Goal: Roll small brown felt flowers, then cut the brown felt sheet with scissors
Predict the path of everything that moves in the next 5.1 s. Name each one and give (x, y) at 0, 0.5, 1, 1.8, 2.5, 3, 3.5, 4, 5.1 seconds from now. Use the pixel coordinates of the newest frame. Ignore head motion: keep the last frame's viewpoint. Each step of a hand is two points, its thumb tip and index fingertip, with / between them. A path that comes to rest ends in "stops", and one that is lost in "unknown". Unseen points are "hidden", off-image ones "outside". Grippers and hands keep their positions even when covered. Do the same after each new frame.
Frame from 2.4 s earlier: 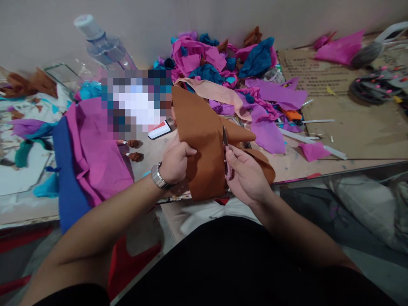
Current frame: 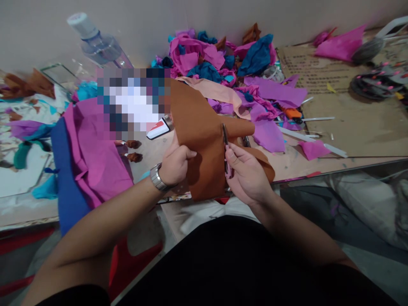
left hand: (192, 151)/(186, 145) (192, 151)/(189, 146) (194, 150)/(196, 138) (193, 129)/(183, 99) (192, 129)/(187, 102) (192, 121)/(188, 101) (188, 120)/(189, 101) (185, 120)/(187, 101) (187, 122)/(185, 99)
right hand: (226, 148)/(219, 142) (225, 148)/(218, 142) (225, 150)/(219, 141) (226, 148)/(218, 143) (225, 148)/(217, 142) (227, 149)/(218, 147) (227, 151)/(219, 150) (224, 151)/(220, 152) (225, 152)/(217, 150)

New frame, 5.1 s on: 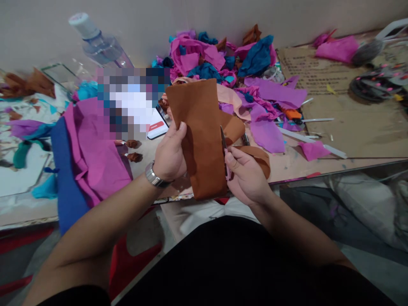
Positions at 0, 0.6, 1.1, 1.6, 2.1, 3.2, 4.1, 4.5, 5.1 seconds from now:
brown felt sheet: (203, 138) (204, 138) (205, 138) (205, 137) (205, 138) (205, 151) stops
left hand: (187, 122)/(186, 100) (191, 122)/(192, 103) (193, 124)/(194, 106) (191, 123)/(195, 107) (192, 123)/(194, 107) (196, 131)/(184, 116) (197, 132)/(186, 121) stops
right hand: (225, 152)/(217, 150) (227, 148)/(217, 147) (227, 146)/(218, 145) (228, 147)/(219, 142) (230, 146)/(219, 142) (221, 154)/(217, 147) (222, 156)/(218, 151) (221, 158)/(216, 151) (220, 157)/(217, 155)

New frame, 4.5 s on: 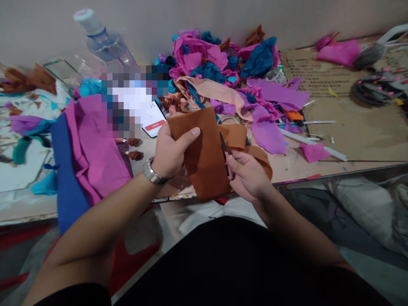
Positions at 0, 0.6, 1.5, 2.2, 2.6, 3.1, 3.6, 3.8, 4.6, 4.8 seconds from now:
left hand: (199, 131)/(189, 122) (198, 131)/(188, 121) (198, 132)/(188, 122) (195, 128)/(187, 119) (196, 124)/(187, 118) (195, 124)/(189, 117) (195, 124)/(190, 115) (195, 125)/(191, 115) (200, 131)/(197, 115) (199, 131)/(197, 114)

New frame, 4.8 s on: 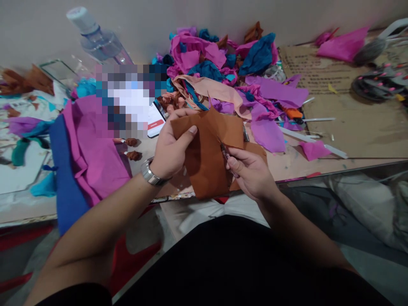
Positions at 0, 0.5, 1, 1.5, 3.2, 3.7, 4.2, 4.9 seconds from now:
left hand: (197, 130)/(195, 114) (197, 131)/(194, 115) (198, 130)/(195, 114) (198, 131)/(195, 115) (200, 138)/(209, 130) (199, 140)/(193, 133) (196, 142)/(214, 123) (202, 146)/(199, 119)
right hand: (226, 159)/(219, 148) (225, 162)/(220, 148) (224, 162)/(219, 148) (224, 162)/(220, 148) (226, 159)/(227, 151) (227, 158)/(223, 149) (223, 163)/(221, 149) (222, 160)/(215, 151)

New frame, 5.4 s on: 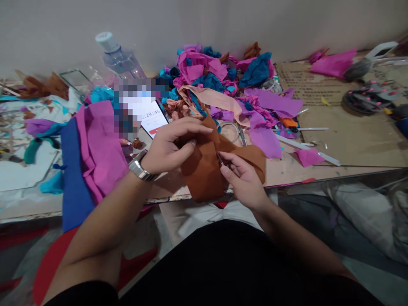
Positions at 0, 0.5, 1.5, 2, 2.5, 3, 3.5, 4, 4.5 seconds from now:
brown felt sheet: (207, 162) (203, 163) (200, 165) (199, 166) stops
left hand: (198, 145)/(212, 135) (199, 152)/(217, 130) (205, 156)/(213, 124) (206, 160)/(213, 122) (206, 161)/(215, 123) stops
right hand: (219, 166)/(214, 154) (217, 165)/(211, 155) (217, 168)/(211, 157) (219, 164)/(212, 161) (214, 164)/(211, 157) (213, 162)/(210, 155) stops

